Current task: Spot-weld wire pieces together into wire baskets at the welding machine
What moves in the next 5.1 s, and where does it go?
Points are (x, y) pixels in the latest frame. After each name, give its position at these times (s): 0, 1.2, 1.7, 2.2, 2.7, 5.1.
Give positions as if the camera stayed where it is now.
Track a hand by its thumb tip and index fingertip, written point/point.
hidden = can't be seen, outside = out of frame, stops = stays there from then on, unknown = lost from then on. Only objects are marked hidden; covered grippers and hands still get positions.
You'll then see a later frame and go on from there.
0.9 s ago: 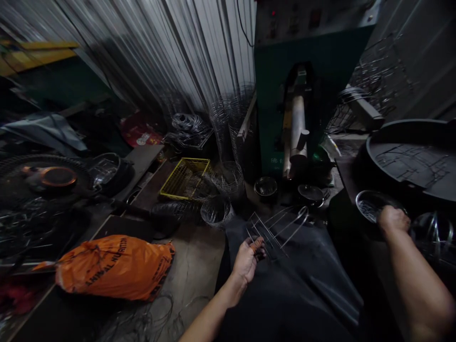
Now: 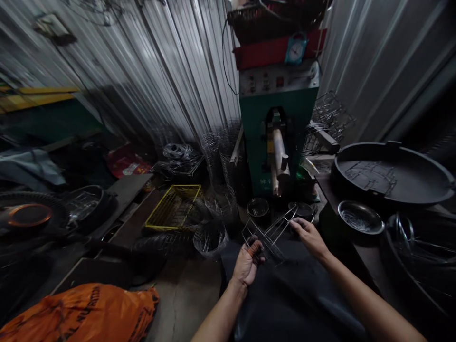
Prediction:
wire basket frame: (268, 236) (268, 217) (266, 215) (271, 218) (267, 214) (258, 244)
short wire piece: (287, 219) (282, 201) (283, 197) hidden hidden hidden
left hand: (259, 243)/(255, 239) (260, 219)/(258, 222) (262, 213)/(259, 216) (265, 220)/(264, 217) (269, 221)/(266, 219) (241, 245)/(241, 239)
right hand: (290, 222)/(291, 228) (284, 200)/(285, 205) (284, 195)/(285, 201) (319, 207)/(318, 207) (356, 220)/(352, 223) (318, 260)/(318, 262)

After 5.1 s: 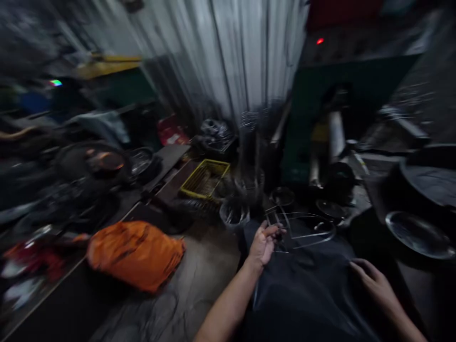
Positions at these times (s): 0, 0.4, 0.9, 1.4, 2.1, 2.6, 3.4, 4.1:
wire basket frame: (294, 230) (308, 239) (300, 229) (299, 222) (307, 206) (309, 204) (309, 205) (305, 205)
short wire piece: hidden hidden (324, 243) (320, 213) (327, 197) (327, 193) (327, 191) hidden
left hand: (277, 226)/(276, 221) (285, 233)/(276, 220) (284, 236)/(274, 225) (290, 226)/(279, 219) (303, 210)/(290, 209) (304, 207)/(291, 206) (310, 201)/(294, 202) (305, 198)/(290, 198)
right hand: (356, 265)/(354, 266) (340, 257)/(338, 262) (327, 245)/(324, 250) (324, 214)/(321, 220) (332, 197)/(328, 203) (332, 194)/(329, 200) (332, 189)/(330, 195) (334, 187)/(329, 187)

